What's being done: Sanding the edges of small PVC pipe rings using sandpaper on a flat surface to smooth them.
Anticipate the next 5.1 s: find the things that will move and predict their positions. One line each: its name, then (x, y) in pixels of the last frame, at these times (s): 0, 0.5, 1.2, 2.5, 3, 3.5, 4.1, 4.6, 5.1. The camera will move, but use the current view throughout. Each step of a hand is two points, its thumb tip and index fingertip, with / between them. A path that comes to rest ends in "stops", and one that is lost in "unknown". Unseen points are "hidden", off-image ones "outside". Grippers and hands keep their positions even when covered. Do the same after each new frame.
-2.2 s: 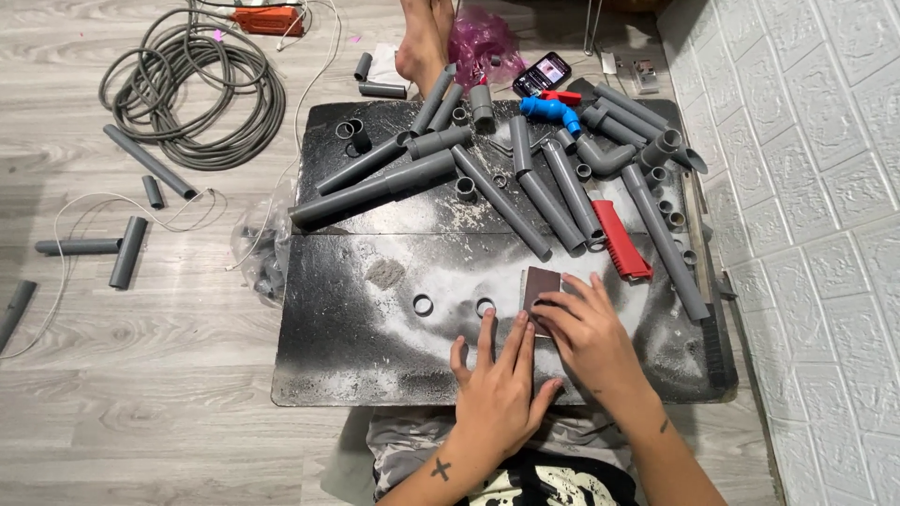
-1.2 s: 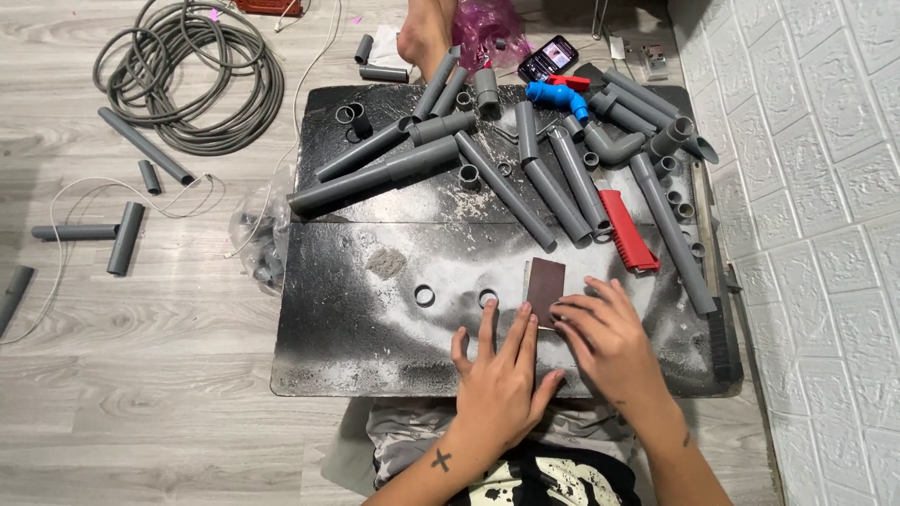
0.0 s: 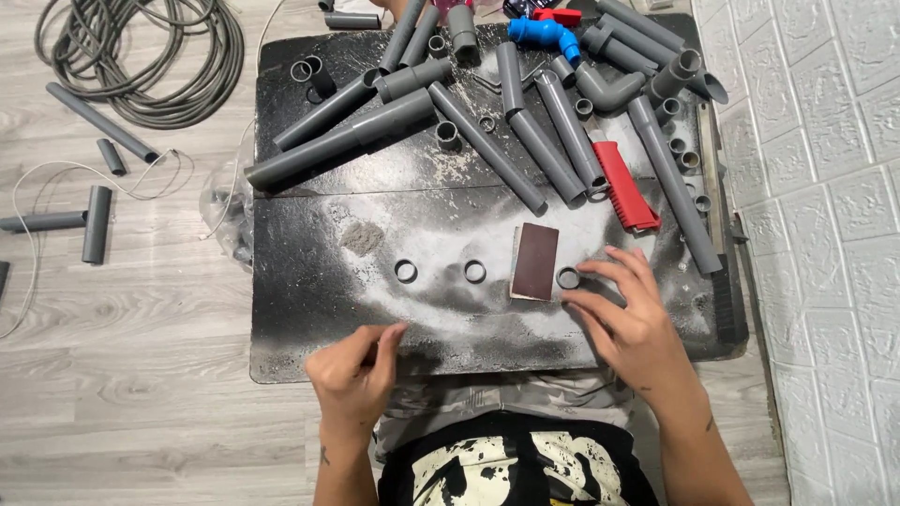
folded brown sandpaper: (533, 261) (533, 261) (530, 268) (517, 288) (477, 241) stops
thin gray PVC ring: (405, 271) (405, 271) (403, 269) (436, 293) (467, 316) (481, 307) (482, 308) (491, 307) (494, 307)
thin gray PVC ring: (474, 271) (474, 271) (469, 296) (446, 307) (476, 337) (488, 330) (488, 331) (496, 331) (500, 331)
thin gray PVC ring: (568, 278) (587, 272) (587, 266) (587, 266) (591, 263) (502, 313) (502, 314) (513, 314) hidden
left hand: (403, 327)/(401, 337) (410, 310)/(414, 294) (469, 309)/(466, 302) (450, 317)/(431, 278) (480, 348)/(469, 307) (483, 342)/(469, 295) (488, 339)/(471, 291) (496, 338)/(465, 281) (451, 338)/(405, 285)
right hand: (573, 308)/(563, 293) (581, 297)/(583, 277) (531, 313)/(537, 307) (547, 316)/(519, 307) (575, 291)/(568, 266) (518, 334)/(512, 314) (511, 325)/(503, 297) (516, 326)/(508, 303) (498, 333)/(499, 308)

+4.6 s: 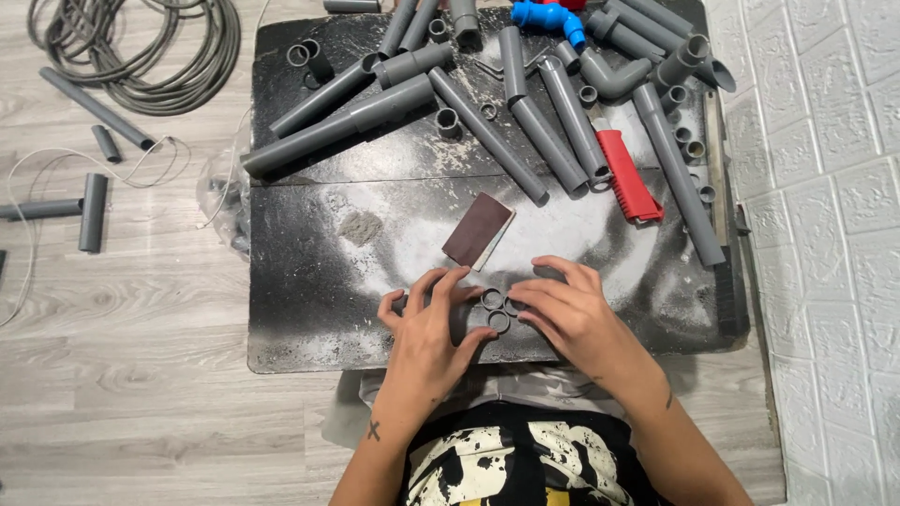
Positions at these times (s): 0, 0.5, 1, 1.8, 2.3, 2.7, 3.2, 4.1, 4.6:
thin gray PVC ring: (492, 298) (495, 298) (496, 305) (585, 346) (585, 351) (540, 288) (529, 289) (525, 296) (523, 298)
thin gray PVC ring: (498, 322) (501, 322) (504, 325) (599, 384) (595, 388) (570, 341) (552, 307) (533, 319) (530, 322)
thin gray PVC ring: (515, 305) hidden hidden (558, 370) (561, 369) (556, 319) (552, 285) (546, 300) (544, 302)
left hand: (498, 329)/(467, 272) (452, 329)/(406, 275) (430, 334)/(382, 286) (507, 383)/(499, 341) (559, 382)/(555, 371) (491, 330)/(491, 309) (533, 328)/(511, 279) (521, 337)/(521, 278) (524, 335)/(521, 283)
right hand: (518, 318)/(510, 294) (499, 324)/(500, 299) (507, 326)/(505, 307) (600, 379)/(584, 361) (585, 381)/(581, 367) (555, 307)/(545, 293) (579, 298)/(571, 278) (561, 310)/(562, 291) (552, 318)/(551, 294)

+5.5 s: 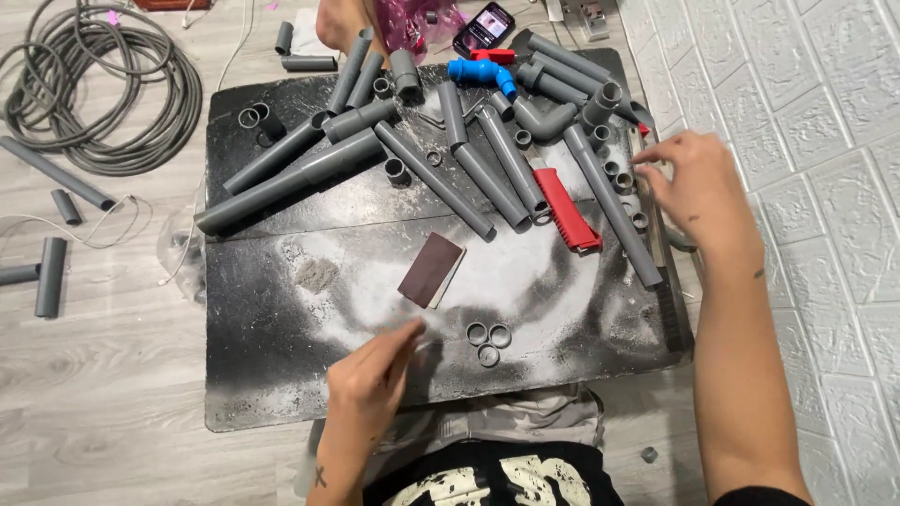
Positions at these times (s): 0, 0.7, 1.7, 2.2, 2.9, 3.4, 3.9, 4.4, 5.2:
short narrow gray PVC piece: (640, 221) (640, 217) (485, 338) stops
left hand: (417, 345)/(421, 325) (405, 356)/(393, 384) (426, 354)/(422, 360) (488, 369)/(459, 315) (483, 361)/(463, 317) (482, 361)/(463, 317) (486, 363)/(461, 310) (392, 353)/(397, 334) (404, 367)/(403, 341)
right hand: (633, 174)/(634, 162) (641, 224)/(638, 209) (491, 348)/(481, 329) (487, 348)/(480, 328) (488, 349)/(479, 329) (488, 350)/(479, 330) (492, 351)/(481, 325) (541, 364)/(541, 350) (520, 353)/(516, 326)

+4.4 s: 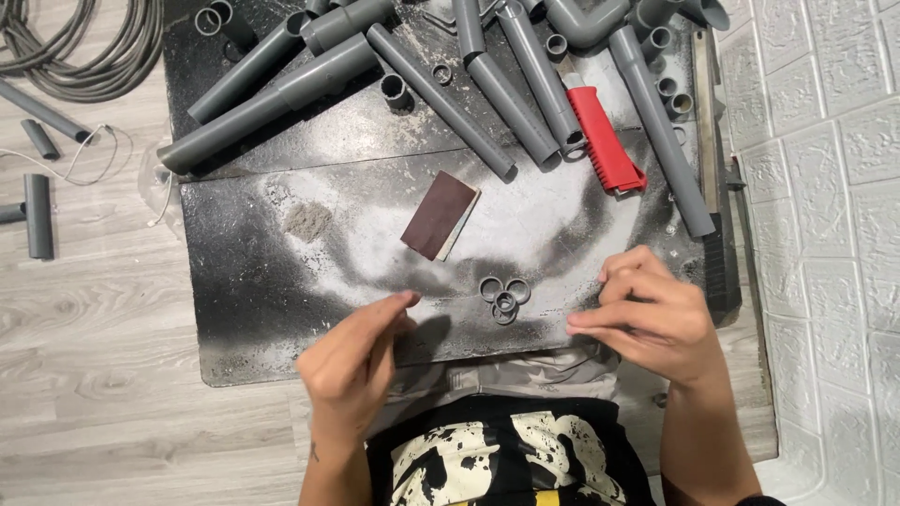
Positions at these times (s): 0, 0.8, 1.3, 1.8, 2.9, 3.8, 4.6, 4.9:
thin gray PVC ring: (503, 313) (503, 313) (503, 313) (503, 313) (503, 313) (501, 314) (498, 317) (459, 334)
short narrow gray PVC piece: (505, 301) (505, 301) (505, 302) (517, 297) (626, 241) stops
left hand: (399, 319)/(404, 300) (413, 334)/(411, 307) (490, 331)/(472, 275) (499, 334)/(477, 275) (502, 326)/(473, 257) (501, 324)/(470, 254) (496, 332)/(474, 255) (489, 325)/(464, 250)
right hand: (571, 335)/(572, 320) (544, 316)/(542, 288) (501, 316)/(508, 286) (515, 311)/(523, 284) (522, 309)/(518, 278) (520, 308)/(516, 272) (525, 306)/(510, 283) (517, 310)/(508, 287)

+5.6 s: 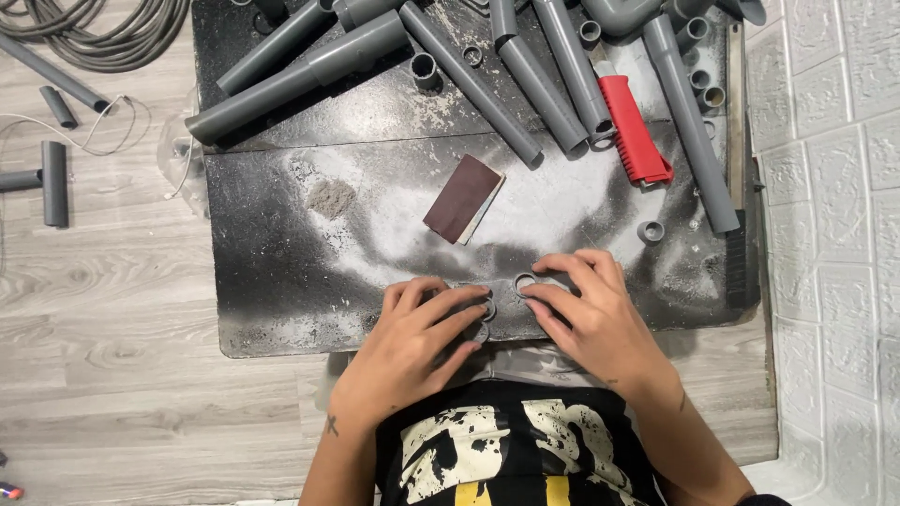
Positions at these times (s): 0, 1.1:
thin gray PVC ring: (485, 308) (500, 264)
thin gray PVC ring: (478, 332) (521, 291)
left hand: (478, 343)/(484, 308) (503, 288)/(502, 281)
right hand: (528, 305)/(527, 288) (530, 283)/(524, 268)

